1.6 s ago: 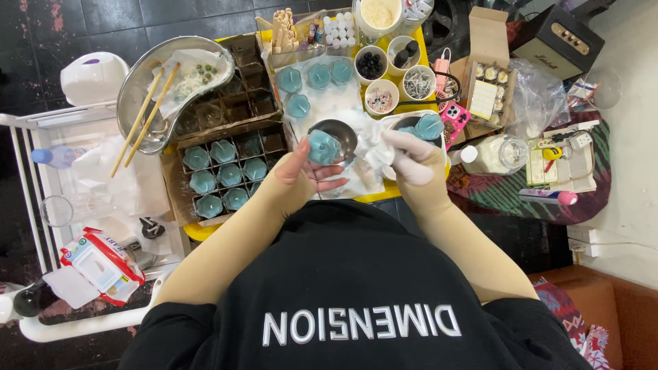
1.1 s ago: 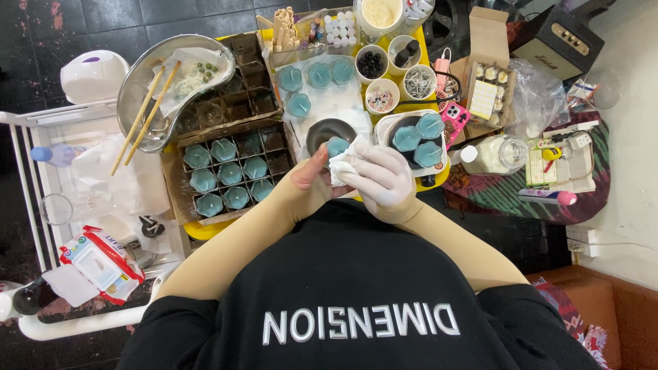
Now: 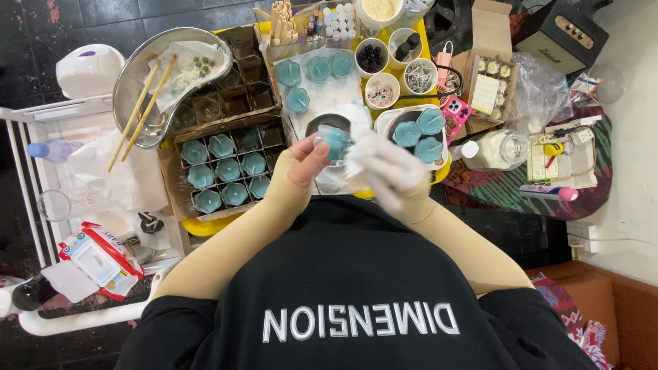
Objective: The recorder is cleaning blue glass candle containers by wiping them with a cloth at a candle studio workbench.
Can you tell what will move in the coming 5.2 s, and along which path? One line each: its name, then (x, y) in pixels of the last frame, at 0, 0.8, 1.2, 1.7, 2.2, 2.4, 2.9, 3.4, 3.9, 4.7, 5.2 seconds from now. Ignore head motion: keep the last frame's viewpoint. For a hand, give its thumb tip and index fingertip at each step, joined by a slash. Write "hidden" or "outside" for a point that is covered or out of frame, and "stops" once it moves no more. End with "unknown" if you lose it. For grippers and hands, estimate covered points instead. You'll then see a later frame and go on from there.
blue glass candle: (333, 143) (336, 150) (324, 145) (337, 149) (333, 102) (331, 93) (328, 93) stops
white wiping cloth: (359, 154) (360, 128) (379, 137) (346, 155) (389, 153) (398, 150) (391, 150) (364, 146) (356, 150) (360, 154) (359, 147)
left hand: (324, 144)/(337, 138) (323, 150)/(343, 150) (297, 136)/(339, 141) (319, 139)/(347, 143) (350, 120)/(330, 91) (342, 108)/(323, 83) (338, 102)/(311, 84) (266, 192)/(242, 174) (263, 161)/(237, 150) (266, 166)/(238, 153) (259, 166)/(267, 156)
right hand: (370, 174)/(357, 159) (375, 114)/(358, 114) (385, 151)/(389, 118) (359, 174)/(347, 163) (398, 165)/(395, 154) (403, 163)/(402, 147) (397, 162)/(395, 147) (372, 155)/(367, 138) (366, 158)/(360, 143) (369, 161)/(363, 146) (370, 153)/(364, 140)

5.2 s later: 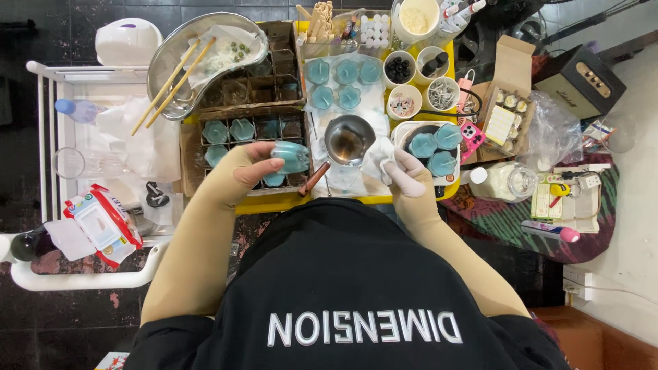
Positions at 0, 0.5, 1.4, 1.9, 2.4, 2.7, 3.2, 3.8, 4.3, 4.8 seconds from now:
blue glass candle: (290, 157) (326, 161) (358, 167) (351, 174) (372, 166) (398, 169) (384, 166) (391, 166) (389, 169) (386, 169)
white wiping cloth: (378, 159) (367, 170) (367, 153) (367, 157) (377, 150) (404, 155) (389, 153) (395, 153) (392, 155) (390, 156)
left hand: (281, 163)/(289, 154) (302, 166)/(334, 151) (351, 188)/(349, 150) (339, 194)/(343, 159) (340, 185)/(341, 139) (324, 174)/(329, 137) (325, 175)/(327, 136) (298, 138)/(325, 131) (324, 156)/(310, 131) (331, 175)/(325, 141)
right hand: (389, 167)/(385, 154) (381, 169)/(366, 155) (378, 166)/(367, 153) (383, 161)/(366, 149) (395, 160)/(372, 142) (418, 165)/(401, 149) (403, 165)/(386, 148) (412, 163)/(392, 147) (407, 165)/(391, 148) (405, 166)/(387, 147)

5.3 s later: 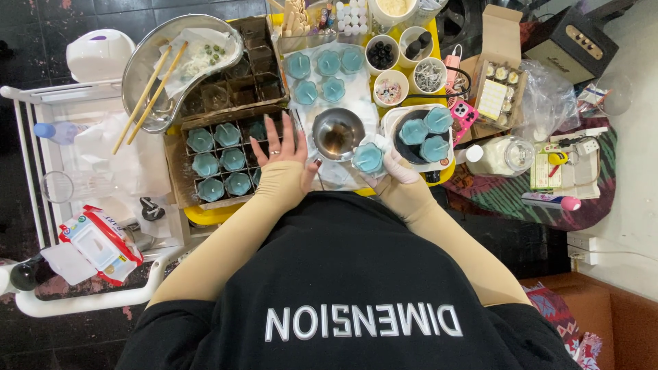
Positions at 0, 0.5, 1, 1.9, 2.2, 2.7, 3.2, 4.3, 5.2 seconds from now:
blue glass candle: (368, 158) (344, 155) (342, 160) (337, 174) (337, 172) (327, 171) (345, 174) (351, 169) (343, 169)
white wiping cloth: (374, 143) (362, 150) (367, 171) (351, 176) (370, 151) (337, 169) (342, 145) (357, 145) (359, 159)
left hand: (319, 167)/(302, 134) (328, 163)/(333, 136) (335, 174)/(338, 142) (337, 185)/(342, 152) (332, 190)/(323, 134) (336, 187)/(298, 111) (345, 197)/(317, 121) (333, 183)/(342, 156) (342, 184)/(338, 148)
right hand: (389, 152)/(371, 137) (352, 173)/(355, 151) (367, 173)/(364, 162) (348, 191)/(339, 156) (381, 141)/(365, 134) (342, 167)/(332, 145) (352, 144)/(338, 153) (376, 137)/(348, 133) (355, 170)/(342, 148)

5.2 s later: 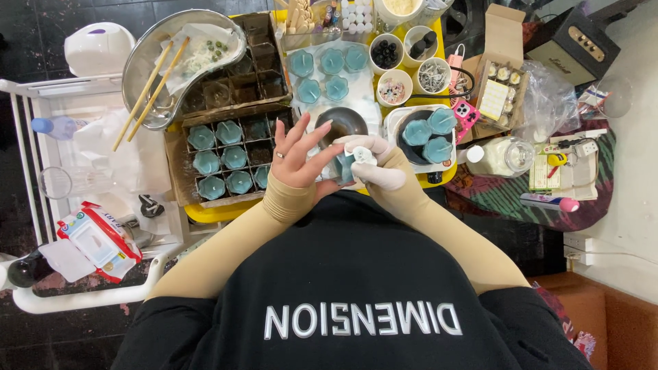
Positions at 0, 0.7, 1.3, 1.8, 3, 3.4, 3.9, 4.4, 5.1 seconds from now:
blue glass candle: (345, 166) (348, 168) (333, 159) (335, 153) (327, 162) (328, 131) (326, 131) (339, 152) (340, 158)
white wiping cloth: (362, 157) (371, 138) (354, 174) (372, 148) (372, 143) (352, 134) (369, 131) (355, 148) (362, 156)
left hand: (344, 182)/(341, 146) (351, 183)/(344, 152) (339, 177)/(336, 145) (323, 166)/(344, 141) (310, 157)/(335, 142) (340, 144)/(318, 115) (322, 138)/(323, 125) (332, 150)/(349, 155) (337, 174)/(336, 154)
right hand: (358, 168)/(345, 146) (385, 125)/(368, 114) (366, 184)/(349, 160) (393, 143)/(361, 129) (383, 150)/(380, 139) (349, 156)/(356, 163) (382, 138)/(377, 147) (360, 164)/(355, 145) (380, 151)/(357, 136)

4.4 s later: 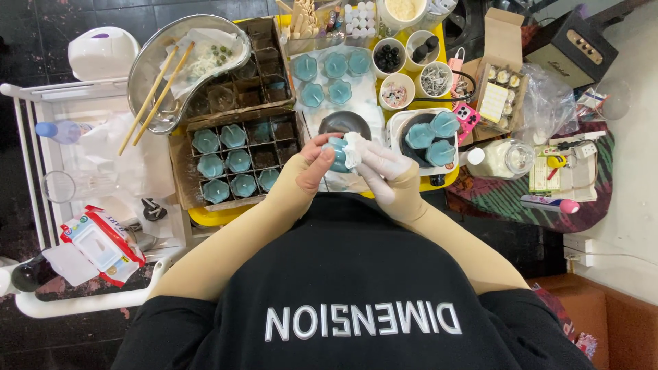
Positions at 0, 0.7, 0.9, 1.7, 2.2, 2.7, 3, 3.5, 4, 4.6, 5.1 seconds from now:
blue glass candle: (337, 154) (337, 160) (338, 167) (359, 189) (377, 128) (390, 112) (399, 102) (415, 83) stops
white wiping cloth: (354, 150) (360, 158) (345, 146) (358, 166) (414, 162) (414, 157) (421, 149) (381, 139) (353, 158) (340, 155) (364, 143)
left hand: (330, 152)/(347, 157) (335, 176)/(334, 156) (349, 181)/(333, 150) (368, 205)/(362, 171) (387, 145)/(380, 119) (383, 113)/(372, 85) (412, 87)/(398, 61) (306, 134)/(343, 101) (274, 149)/(314, 123) (250, 120)/(324, 119) (328, 181)/(371, 149)
right hand: (358, 166)/(354, 147) (378, 153)/(355, 138) (364, 158)/(341, 149) (372, 174)/(359, 176) (423, 159)/(419, 165) (424, 156)/(417, 160) (432, 149)/(426, 135) (386, 159)/(387, 133) (371, 178)/(349, 161) (353, 170)/(334, 158) (376, 155)/(357, 138)

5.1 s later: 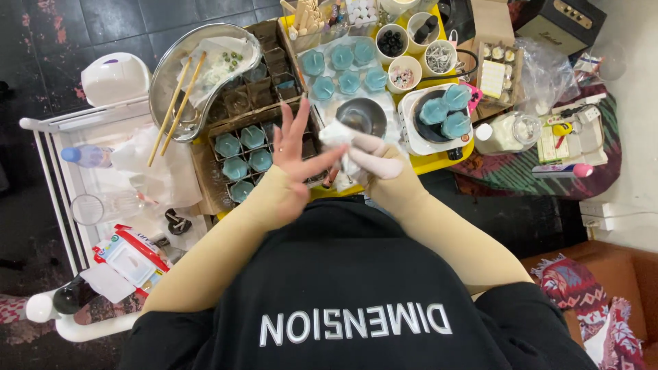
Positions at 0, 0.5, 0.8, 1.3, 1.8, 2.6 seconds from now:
white wiping cloth: (339, 141) (344, 171) (389, 175) (361, 181) (305, 196) (371, 169)
left hand: (298, 185)/(345, 146) (327, 219)/(341, 169) (315, 181)/(322, 166) (349, 194)/(353, 166) (293, 204)/(293, 201) (337, 179)/(335, 180)
right hand: (353, 152)/(333, 136) (357, 174)/(332, 162) (398, 177)/(393, 178) (369, 179)/(367, 168) (363, 176)/(365, 175) (368, 174)/(373, 170)

